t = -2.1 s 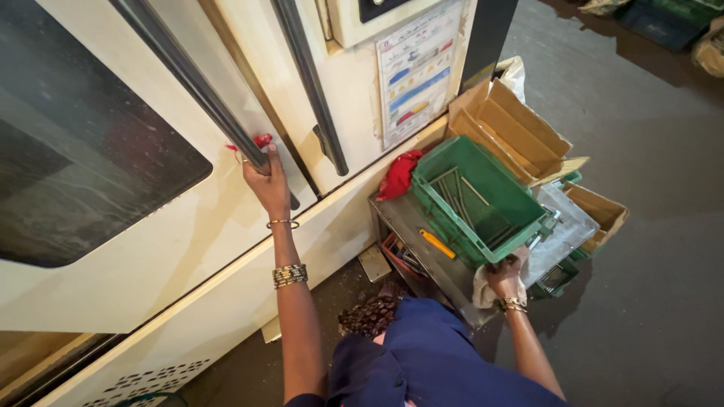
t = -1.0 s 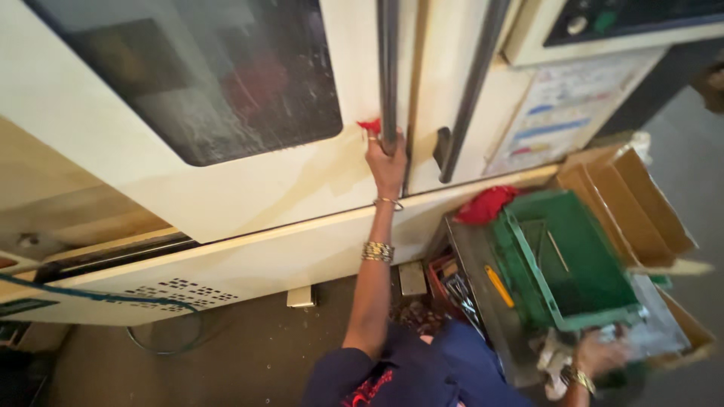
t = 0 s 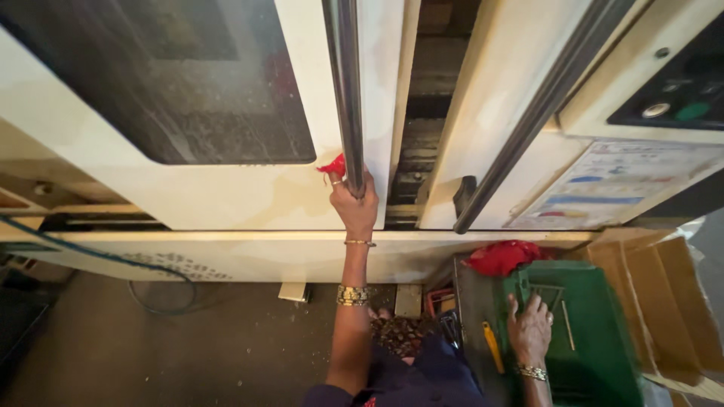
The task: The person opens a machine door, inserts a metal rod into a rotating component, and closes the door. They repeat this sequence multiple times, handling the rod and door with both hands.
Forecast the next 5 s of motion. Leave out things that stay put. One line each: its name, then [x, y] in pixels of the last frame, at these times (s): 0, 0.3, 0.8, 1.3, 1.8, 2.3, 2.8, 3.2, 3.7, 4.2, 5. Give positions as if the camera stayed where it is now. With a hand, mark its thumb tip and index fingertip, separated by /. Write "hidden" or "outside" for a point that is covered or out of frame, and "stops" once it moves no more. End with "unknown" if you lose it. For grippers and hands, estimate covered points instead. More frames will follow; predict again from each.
cream sliding machine door with window: [232, 107] [218, 114] [192, 112] [140, 103] [147, 104] [175, 103] [186, 100] [165, 92] [146, 91] [121, 90] [125, 94]
left hand: [366, 168]/[349, 166] [353, 164]/[340, 163] [323, 169]/[301, 164] [285, 164]/[267, 163] [304, 165]/[281, 158] [343, 167]/[324, 153] [368, 182]/[352, 160] [368, 182]/[323, 135] unknown
right hand: [510, 293]/[534, 291] [509, 290]/[533, 291] [512, 291]/[533, 290] [505, 288]/[531, 292] [501, 284]/[529, 289] [516, 275]/[522, 288] [511, 280]/[522, 315] [493, 281]/[503, 317] [489, 303]/[492, 294] [482, 289]/[509, 323] [491, 286]/[508, 322]

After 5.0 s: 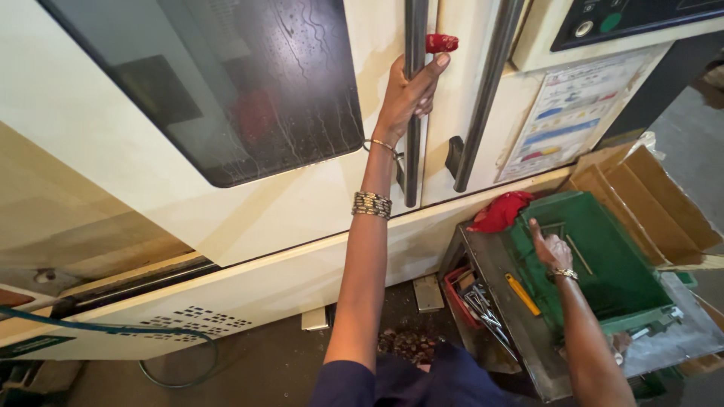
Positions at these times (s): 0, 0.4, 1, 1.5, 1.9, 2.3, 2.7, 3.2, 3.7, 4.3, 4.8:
cream sliding machine door with window: [258, 124] [258, 123] [258, 129] [258, 126] [259, 128] [258, 123] [260, 128] [256, 148] [241, 156] [229, 159] [220, 158]
left hand: [446, 58]/[444, 65] [443, 67]/[446, 62] [445, 70]/[449, 63] [442, 71]/[443, 67] [442, 71]/[440, 67] [440, 68]/[433, 55] [403, 87]/[395, 77] [336, 100]/[325, 98] [300, 107]/[290, 106] [284, 134]/[269, 132] [270, 146]/[256, 149]
right hand: [525, 209]/[544, 238] [525, 209]/[544, 237] [528, 209]/[545, 237] [527, 209]/[543, 240] [527, 209]/[543, 236] [534, 211]/[549, 241] [541, 206]/[555, 232] [550, 193]/[560, 223] [556, 187]/[559, 193] [379, 127]/[373, 123] [349, 66]/[341, 71]

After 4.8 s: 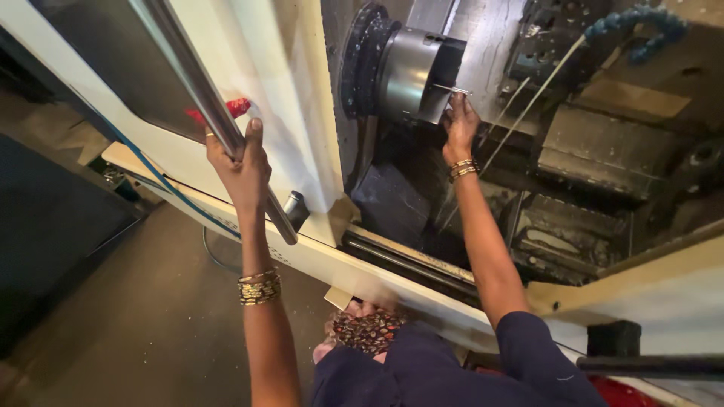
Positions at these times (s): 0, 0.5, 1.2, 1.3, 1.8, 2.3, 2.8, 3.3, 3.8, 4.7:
cream sliding machine door with window: [170, 96] [174, 91] [174, 79] [172, 74] [179, 74] [181, 78] [190, 90] [190, 84] [188, 77] [226, 128]
thin steel rod: [452, 89] [449, 87] [451, 87] [458, 89] [468, 89] [468, 89] [470, 86] [472, 84] [471, 86] [459, 93]
left hand: [257, 118]/[241, 110] [261, 119]/[245, 109] [277, 121]/[263, 110] [278, 122]/[264, 111] [275, 123]/[258, 107] [266, 121]/[249, 106] [256, 115]/[240, 106] [258, 113]/[241, 105] [265, 115]/[246, 104] [267, 123]/[269, 131]
right hand: [461, 70]/[450, 71] [461, 68]/[454, 75] [478, 64]/[479, 67] [486, 65]/[488, 67] [478, 64]/[471, 70] [482, 67]/[479, 69] [482, 64]/[478, 66] [483, 61]/[479, 62] [481, 64]/[475, 67] [598, 312]/[596, 314]

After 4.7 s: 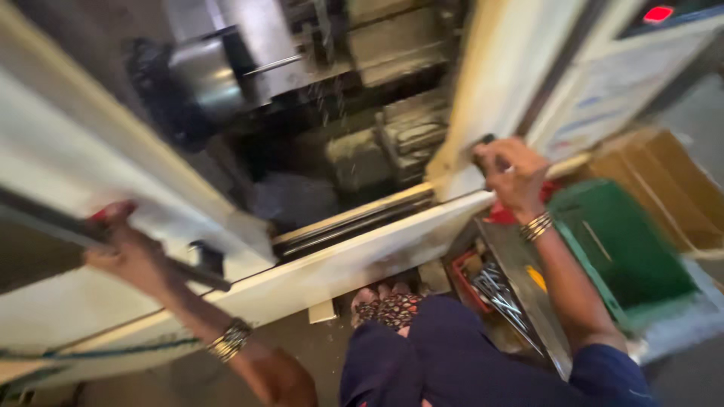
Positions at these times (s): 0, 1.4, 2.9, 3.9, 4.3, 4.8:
cream sliding machine door with window: [79, 243] [271, 145] [310, 129] [308, 130] [306, 135] [301, 133]
left hand: [120, 208]/[130, 214] [358, 128]/[352, 131] [432, 146]/[426, 136] [444, 150]/[438, 145] [444, 147]/[441, 152] [448, 143]/[447, 143]
right hand: [482, 145]/[482, 147] [490, 201]/[496, 191] [472, 223]/[479, 174] [499, 220]/[501, 198] [514, 257]/[517, 238] [512, 208]/[521, 184]

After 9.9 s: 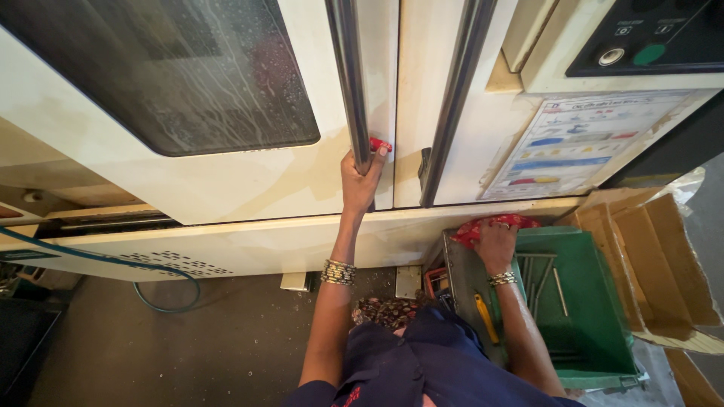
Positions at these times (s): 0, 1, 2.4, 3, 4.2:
cream sliding machine door with window: [218, 104] [216, 104] [218, 85] [216, 92] [243, 119]
thin steel rod: [560, 292] [560, 292] [552, 292] [559, 293] [607, 236]
left hand: [385, 148]/[386, 151] [383, 149]/[383, 150] [356, 147]/[343, 144] [328, 145]/[316, 142] [318, 144]/[305, 139]
right hand: [470, 239]/[486, 213] [468, 239]/[484, 214] [516, 282]/[529, 265] [533, 273]/[542, 275] [588, 262]/[591, 239]

